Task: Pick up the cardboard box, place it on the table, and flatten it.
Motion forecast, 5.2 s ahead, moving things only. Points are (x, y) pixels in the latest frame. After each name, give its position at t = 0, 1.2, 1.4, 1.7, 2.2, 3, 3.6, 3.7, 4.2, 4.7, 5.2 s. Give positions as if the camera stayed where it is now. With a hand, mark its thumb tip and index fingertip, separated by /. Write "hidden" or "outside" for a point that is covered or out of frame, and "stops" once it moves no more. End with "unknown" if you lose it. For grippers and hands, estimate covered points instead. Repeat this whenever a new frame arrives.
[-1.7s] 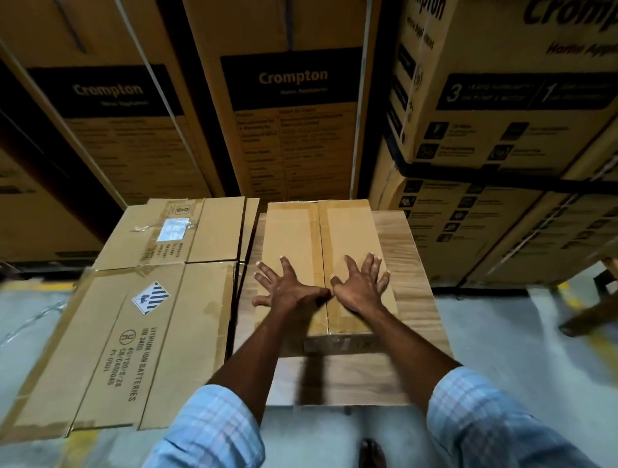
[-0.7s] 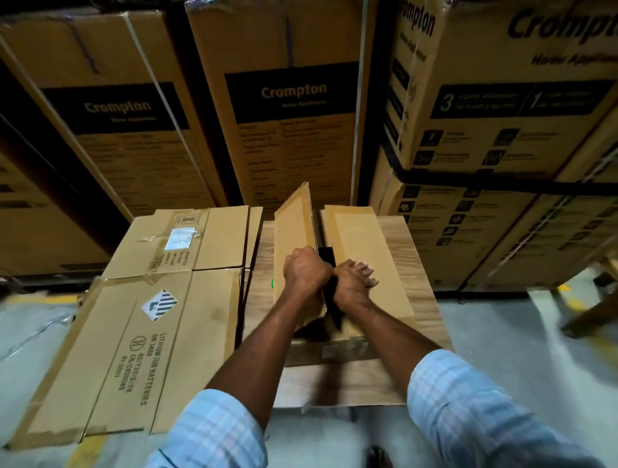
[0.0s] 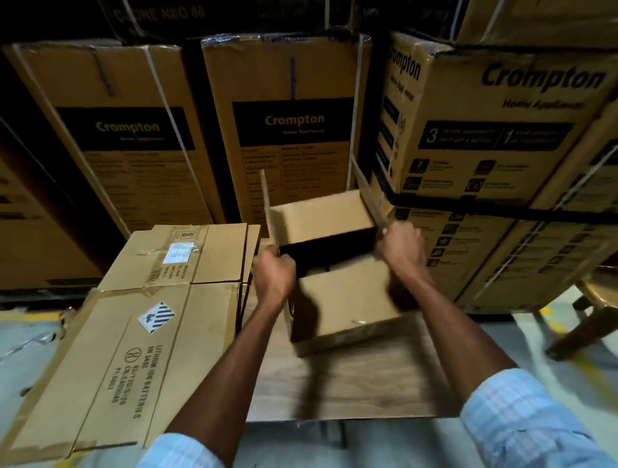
brown cardboard box with hazard label: (333, 265) (331, 299) (335, 304) (331, 295) (331, 299) (344, 297) (348, 315) (348, 316) (344, 305) (328, 294) (369, 300)
left hand: (282, 257)/(282, 251) (315, 262)/(268, 202) (311, 257)/(245, 222) (269, 253)/(277, 192) (252, 275)/(265, 196) (243, 291)/(269, 212) (229, 304)/(272, 237) (243, 300)/(275, 235) (250, 295)/(265, 245) (303, 250)/(264, 241) (279, 274)/(214, 229)
right hand: (389, 240)/(390, 239) (367, 189)/(360, 188) (369, 177)/(365, 184) (357, 164)/(356, 172) (354, 167)/(356, 165) (442, 270)/(447, 265) (446, 294)/(457, 284) (442, 298)/(457, 284) (447, 276)/(459, 269) (404, 230)/(411, 194) (363, 266)/(331, 241)

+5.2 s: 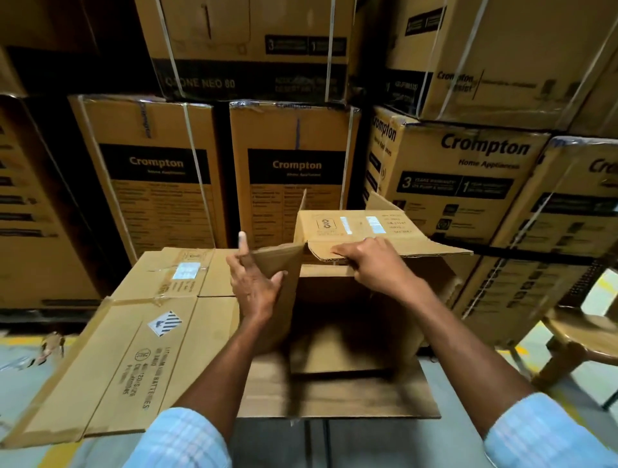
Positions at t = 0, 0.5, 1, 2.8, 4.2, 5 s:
brown cardboard box with hazard label: (357, 290) (348, 291) (348, 293) (345, 287) (281, 328) (283, 330)
left hand: (287, 274)/(242, 233) (273, 276)/(261, 244) (275, 279)/(259, 258) (287, 216)/(285, 214) (182, 407)/(193, 373) (219, 376)/(177, 369)
right hand: (353, 261)/(331, 243) (331, 290)/(308, 264) (345, 233)/(329, 228) (317, 308)/(320, 298) (305, 363)/(296, 345) unknown

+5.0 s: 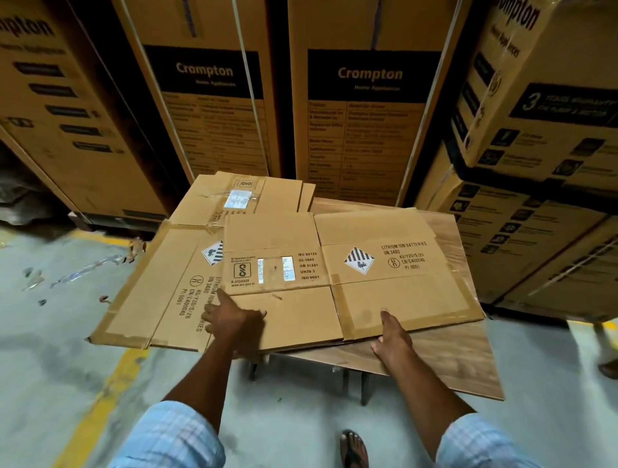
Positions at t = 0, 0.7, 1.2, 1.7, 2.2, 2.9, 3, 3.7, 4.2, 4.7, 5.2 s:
brown cardboard box with hazard label: (333, 278) (296, 214) (222, 240) (221, 241) (222, 258) (225, 249) (226, 246) (229, 251) (254, 210) (256, 209) (258, 263)
left hand: (266, 315)/(227, 301) (208, 300)/(201, 289) (169, 295)/(180, 301) (139, 270)/(122, 280) (158, 250)/(158, 261) (169, 244)/(165, 242) (168, 241)/(166, 239) (179, 244)/(169, 255) (193, 210)/(195, 213) (193, 207)/(194, 205) (202, 246)/(197, 257)

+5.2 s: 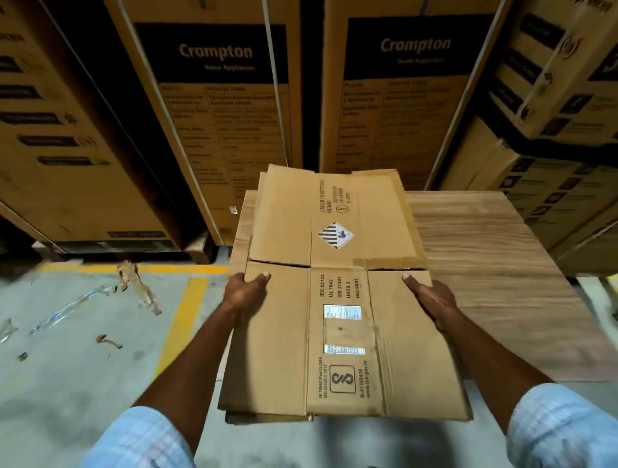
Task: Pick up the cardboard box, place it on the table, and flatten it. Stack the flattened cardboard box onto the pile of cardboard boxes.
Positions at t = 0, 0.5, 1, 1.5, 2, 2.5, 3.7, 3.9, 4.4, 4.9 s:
brown cardboard box with hazard label: (338, 278) (342, 282) (392, 286) (456, 331) outside outside hidden hidden hidden hidden
left hand: (271, 268)/(254, 281) (271, 300)/(259, 314) (311, 299)/(290, 315) (351, 302)/(333, 309) (539, 365)/(485, 333) outside unknown
right hand: (404, 271)/(418, 289) (409, 291)/(414, 307) (484, 293)/(469, 310) (582, 403)/(555, 410) outside unknown

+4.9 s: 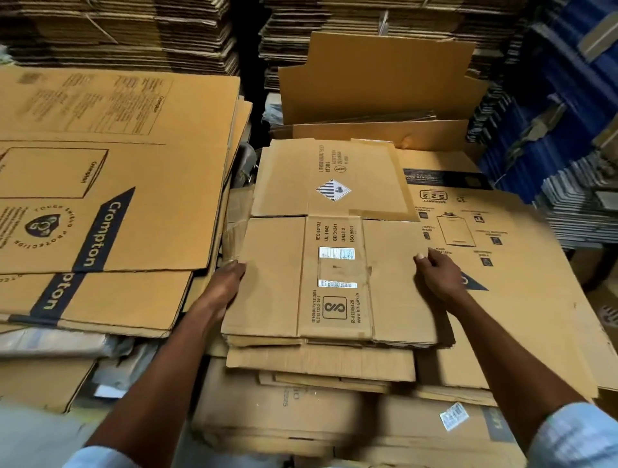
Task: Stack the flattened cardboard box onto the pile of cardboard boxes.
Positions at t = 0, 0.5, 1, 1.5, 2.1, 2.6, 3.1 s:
left hand: (244, 265)/(249, 259) (242, 274)/(246, 266) (249, 257)/(255, 254) (241, 265)/(248, 259) (251, 244)/(250, 245) (244, 271)/(242, 277) (244, 281)/(225, 273)
right hand: (419, 254)/(418, 258) (416, 249)/(413, 249) (419, 276)/(414, 281) (408, 257)/(411, 250) (417, 291)/(425, 291) (418, 281)/(418, 294) (415, 294)/(432, 294)

